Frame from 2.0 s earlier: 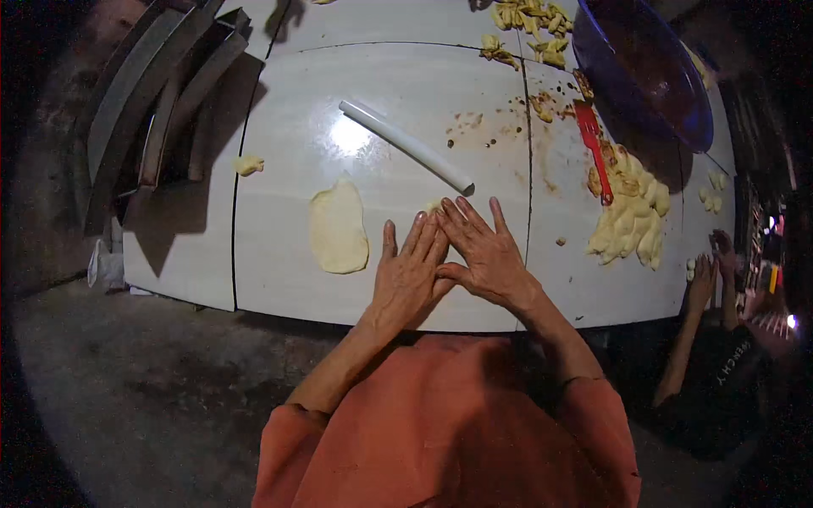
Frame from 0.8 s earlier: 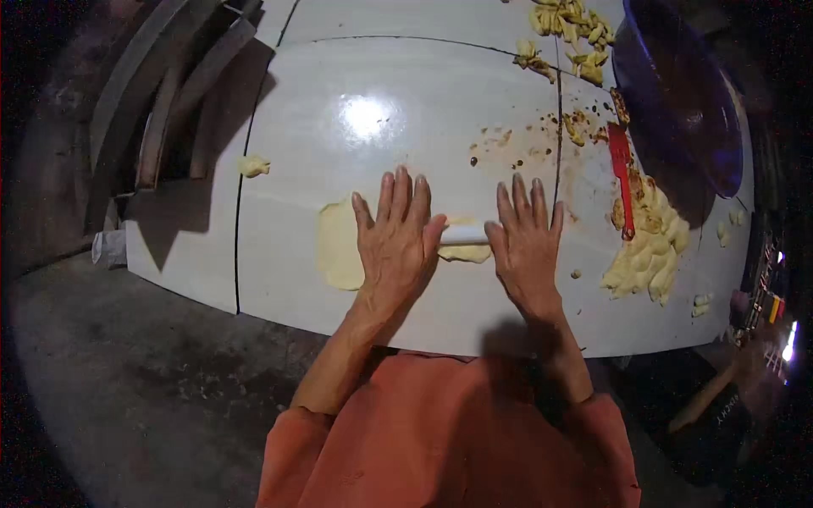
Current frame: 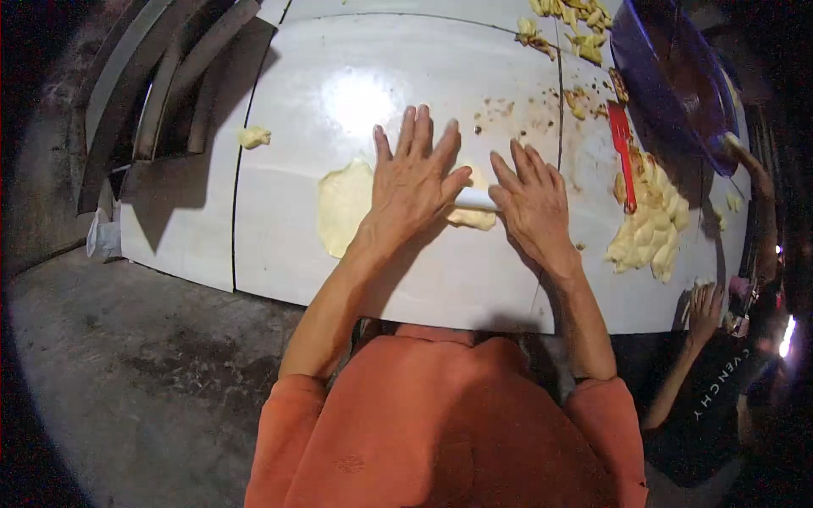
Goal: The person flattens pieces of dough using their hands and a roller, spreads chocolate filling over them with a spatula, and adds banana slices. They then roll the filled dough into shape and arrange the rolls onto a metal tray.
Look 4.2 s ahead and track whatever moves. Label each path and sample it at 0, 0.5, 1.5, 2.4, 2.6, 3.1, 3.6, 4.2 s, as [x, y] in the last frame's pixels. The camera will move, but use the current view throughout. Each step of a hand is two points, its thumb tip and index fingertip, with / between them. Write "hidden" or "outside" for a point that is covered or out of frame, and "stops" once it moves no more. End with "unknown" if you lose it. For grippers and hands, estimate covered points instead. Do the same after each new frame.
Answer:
white rolling pin: [465, 197] [467, 258] [471, 155] [543, 113] [502, 83] stops
red spatula: [625, 154] [625, 154] [625, 154] [625, 154] [618, 153] [612, 181] [586, 142] [588, 138]
left hand: [465, 173]/[450, 120] [454, 274]/[439, 228] [445, 79]/[426, 42] [455, 210]/[440, 160] [457, 235]/[446, 190] [553, 183]/[560, 142] [555, 158]/[549, 116] [555, 141]/[538, 95]
right hand: [495, 192]/[495, 160] [487, 268]/[490, 238] [511, 101]/[527, 71] [582, 163]/[593, 148] [615, 160]/[628, 157] [611, 175]/[614, 177] [588, 139]/[587, 146] [598, 140]/[595, 144]

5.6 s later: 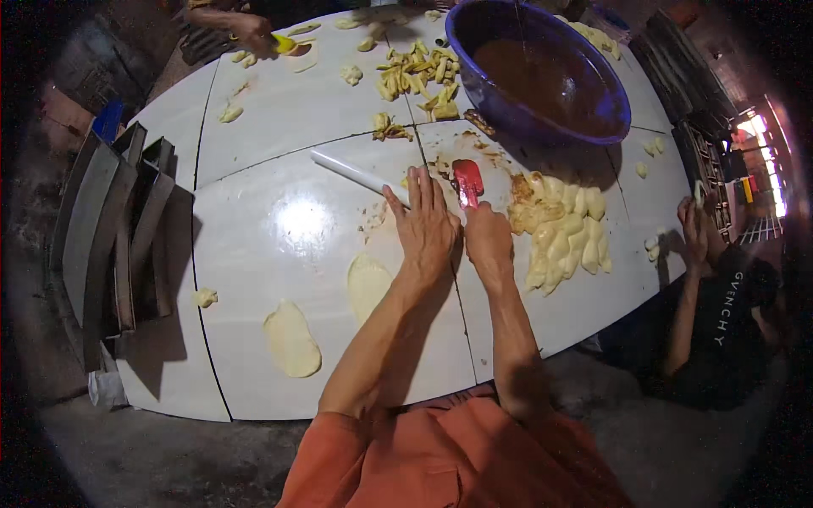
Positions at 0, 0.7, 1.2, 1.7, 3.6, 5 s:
red spatula: [473, 207] [456, 273] [420, 329] [443, 306] [476, 230] [472, 225]
left hand: [447, 209]/[434, 178] [392, 314]/[383, 270] [416, 353]/[385, 317] [402, 358]/[379, 324] [401, 358]/[372, 332] [399, 362]/[374, 336]
right hand: [472, 207]/[479, 216] [459, 281]/[458, 285] [444, 337]/[428, 317] [454, 313]/[459, 307] [487, 229]/[476, 217] [478, 226]/[472, 213]

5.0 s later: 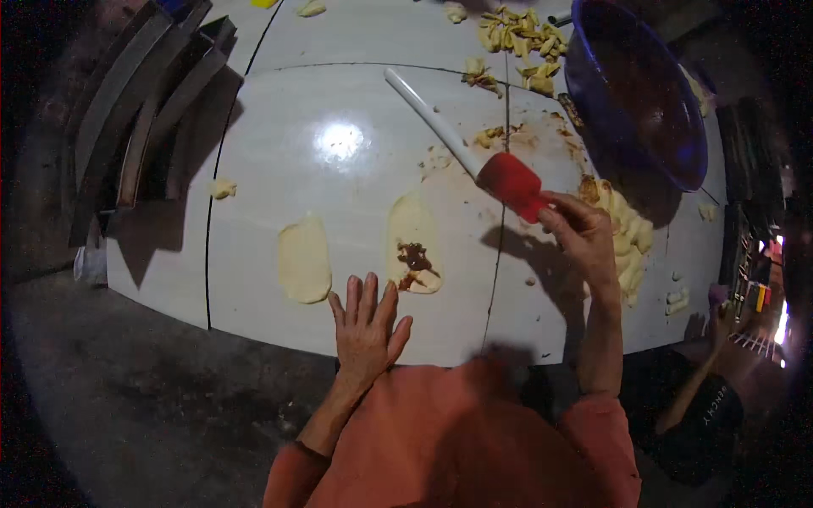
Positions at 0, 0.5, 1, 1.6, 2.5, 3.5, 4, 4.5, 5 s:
red spatula: [536, 207] [629, 114] [623, 130] [627, 127] [340, 294] [628, 179] [647, 181] [597, 196] [548, 211]
left hand: [404, 319]/[388, 285] [394, 326]/[377, 292] [391, 328]/[376, 295] [399, 321]/[385, 292] [360, 320]/[333, 264] [318, 319]/[309, 292] [314, 318]/[310, 300] [310, 325]/[299, 305] [310, 331]/[298, 308]
right hand: [541, 211]/[536, 196] [622, 111]/[625, 107] [620, 124]/[616, 122] [628, 120]/[619, 117] [372, 298]/[373, 283] [609, 176]/[609, 171] [644, 187]/[647, 184] [537, 118]/[550, 113] [517, 61]/[530, 67]

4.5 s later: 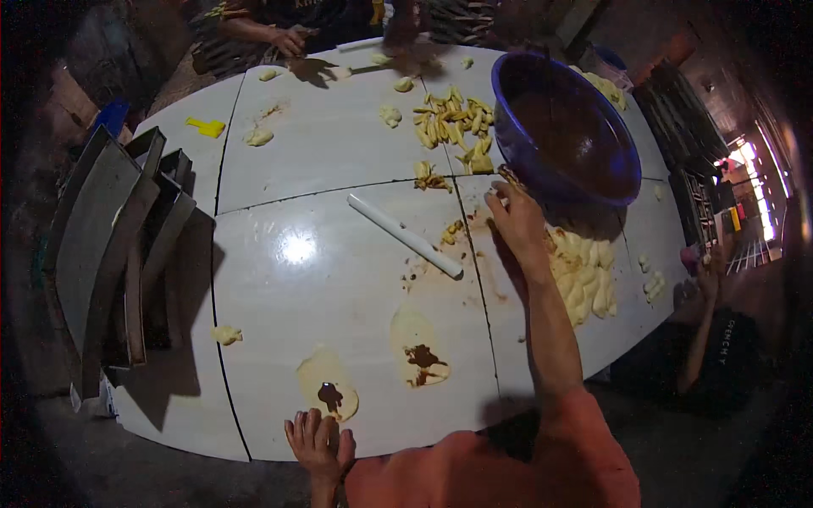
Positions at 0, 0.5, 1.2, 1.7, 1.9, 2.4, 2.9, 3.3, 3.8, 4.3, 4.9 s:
red spatula: [558, 246] [521, 272] stops
pale yellow dough piece: [418, 345] [418, 345] [418, 345] [418, 345] [418, 345] [416, 346] [418, 339] [418, 336] [416, 335] [412, 327] [415, 325]
banana slice: hidden hidden [460, 127] [444, 218] [430, 343] [424, 356] hidden hidden hidden hidden hidden
left hand: [342, 431]/[327, 416] [343, 435]/[326, 419] [343, 436]/[328, 420] [337, 430]/[325, 412] [336, 427]/[325, 411] [402, 397]/[405, 381] [404, 364]/[398, 355] [382, 356]/[383, 342] [414, 364]/[412, 348] [402, 349]/[393, 340] [411, 357]/[401, 324]
right hand: [489, 194]/[498, 182] [456, 139]/[468, 139] [448, 134]/[456, 127] [449, 225]/[455, 211] [442, 341]/[441, 330] [447, 375]/[442, 360] [455, 339]/[450, 335] [456, 336]/[441, 320] [444, 349]/[438, 331] [438, 321]/[443, 317] [433, 344]/[430, 311]

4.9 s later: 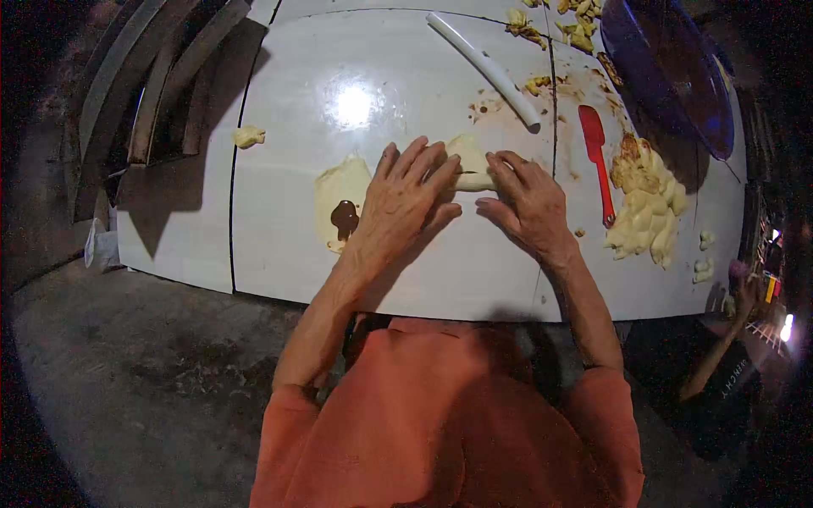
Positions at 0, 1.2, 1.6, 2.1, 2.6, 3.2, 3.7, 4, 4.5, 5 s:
pale yellow dough piece: [469, 169] [464, 154] [464, 148] [472, 139] [489, 189] [481, 192] stops
banana slice: hidden hidden hidden hidden hidden hidden [569, 12] [503, 57] [350, 225] [362, 219]
left hand: [454, 204]/[454, 159] [444, 173]/[447, 160] [446, 158]/[448, 144] [462, 151]/[455, 136] [461, 205]/[461, 179] [318, 260]/[314, 249] [305, 257]/[302, 248] [326, 244]/[319, 233] [332, 250]/[326, 237] [347, 254]/[347, 238]
right hand: [483, 197]/[491, 157] [484, 173]/[487, 151] [481, 162]/[482, 138] [483, 152]/[483, 129] [516, 160]/[522, 144] outside/[549, 3] [558, 10]/[568, 12] [506, 64]/[510, 56] [365, 234]/[361, 218] [380, 244]/[374, 223]

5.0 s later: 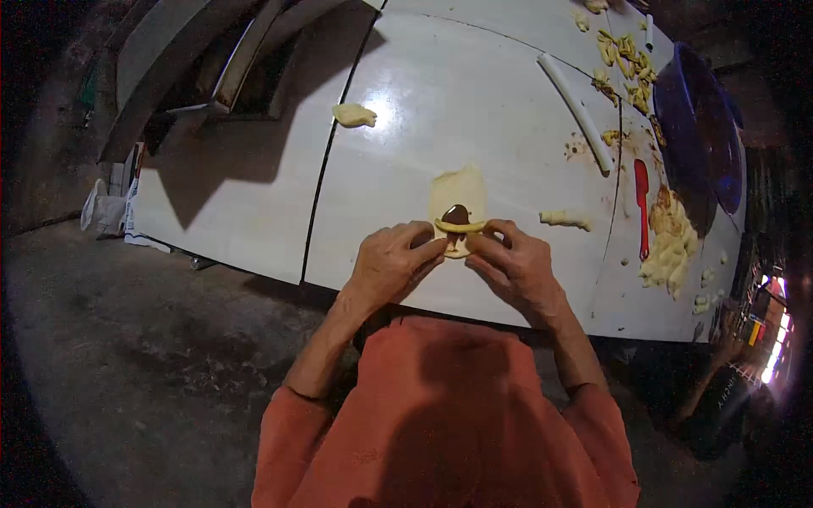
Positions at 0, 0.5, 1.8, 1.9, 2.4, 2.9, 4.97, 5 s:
pale yellow dough piece: [457, 212] [458, 203] [461, 189] [458, 190] [462, 177] [465, 163] [565, 217] [566, 217]
left hand: [436, 258]/[441, 242] [427, 211]/[427, 204] [434, 208]/[438, 189] [433, 217]/[443, 197] [435, 187]/[439, 166] [439, 175]/[442, 152] [521, 228]/[539, 203] [522, 227]/[542, 200]
right hand: [473, 253]/[472, 232] [486, 217]/[484, 207] [480, 206]/[486, 190] [479, 209]/[483, 189] [478, 191]/[480, 166] [484, 177]/[483, 157] [577, 233]/[578, 204] [579, 235]/[580, 204]

